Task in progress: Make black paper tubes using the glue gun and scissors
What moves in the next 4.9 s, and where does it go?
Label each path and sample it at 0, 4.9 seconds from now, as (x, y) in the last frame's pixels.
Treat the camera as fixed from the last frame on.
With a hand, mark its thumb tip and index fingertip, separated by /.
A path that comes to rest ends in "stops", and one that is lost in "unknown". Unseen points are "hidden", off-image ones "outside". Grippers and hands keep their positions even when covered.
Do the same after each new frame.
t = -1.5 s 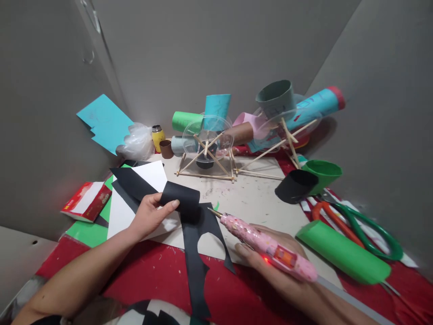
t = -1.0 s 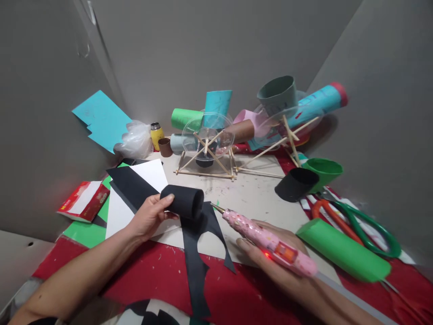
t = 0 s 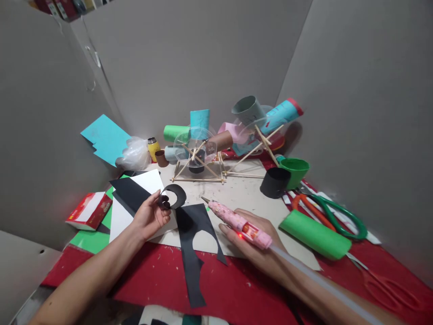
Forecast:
black paper tube: (173, 197) (189, 214)
left hand: (162, 192)/(164, 199) (177, 213)/(181, 214)

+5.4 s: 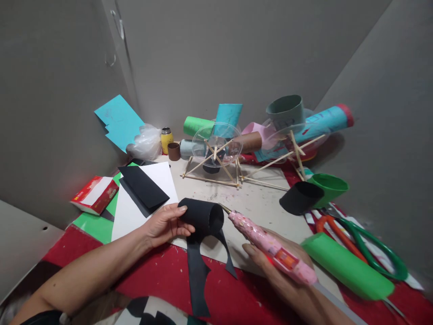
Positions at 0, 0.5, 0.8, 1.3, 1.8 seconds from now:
pink hot glue gun: hidden (271, 256) (269, 259) (263, 265) (262, 265)

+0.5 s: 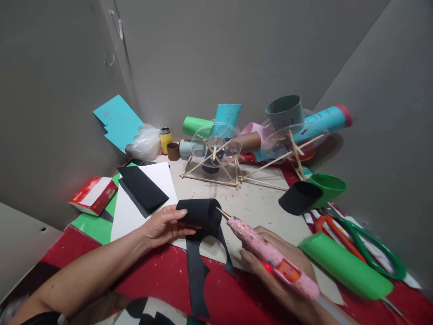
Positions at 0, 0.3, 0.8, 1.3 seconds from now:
pink hot glue gun: (271, 256) (268, 259) (262, 266) (261, 265)
right hand: (242, 252)/(236, 248) (243, 260)/(239, 262) (237, 257)/(233, 259) (235, 262)/(234, 264)

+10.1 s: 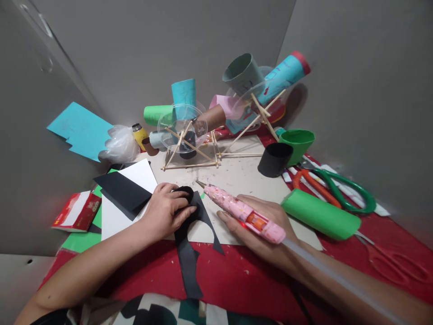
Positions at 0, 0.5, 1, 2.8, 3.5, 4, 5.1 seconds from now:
pink hot glue gun: (244, 214) (241, 214) (250, 212) hidden (236, 196) (232, 194) (228, 197)
black paper tube: (185, 200) (183, 200) hidden (177, 222) hidden hidden (189, 202)
left hand: (195, 210)/(188, 212) (194, 214)/(190, 207) (204, 220)/(206, 189) (160, 229)/(153, 198) (197, 215)/(198, 186) (196, 216)/(198, 184) (167, 208)/(169, 210)
right hand: (221, 212)/(212, 202) (221, 212)/(213, 205) (225, 209)/(228, 222) unknown

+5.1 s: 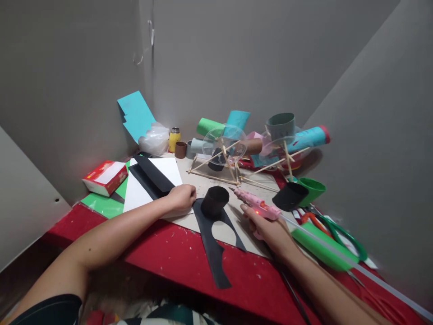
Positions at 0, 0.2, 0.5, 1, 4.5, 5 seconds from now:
black paper tube: (215, 201) (218, 205) (226, 209) (245, 233) (231, 239) (233, 230)
black paper scrap with round cutouts: (207, 233) (207, 233) (211, 232) (226, 249) (229, 256) (232, 249)
left hand: (191, 200)/(194, 202) (192, 198)/(194, 198) (201, 193)/(200, 194) (216, 202)/(214, 207) (225, 235)/(227, 221) (227, 217)/(229, 216)

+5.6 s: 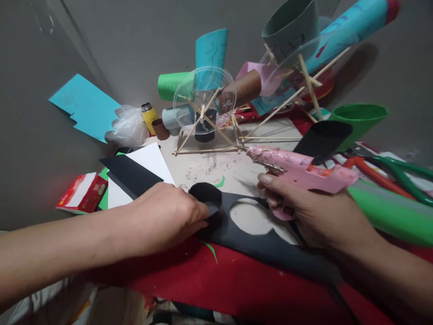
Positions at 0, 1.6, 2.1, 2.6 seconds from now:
black paper tube: (206, 204) (214, 210) (218, 212) (234, 218)
black paper scrap with round cutouts: (244, 240) (256, 233) (258, 233) (279, 242)
left hand: (203, 223)/(190, 232) (207, 233)/(207, 229) (220, 239)/(213, 236) (216, 221)/(232, 205)

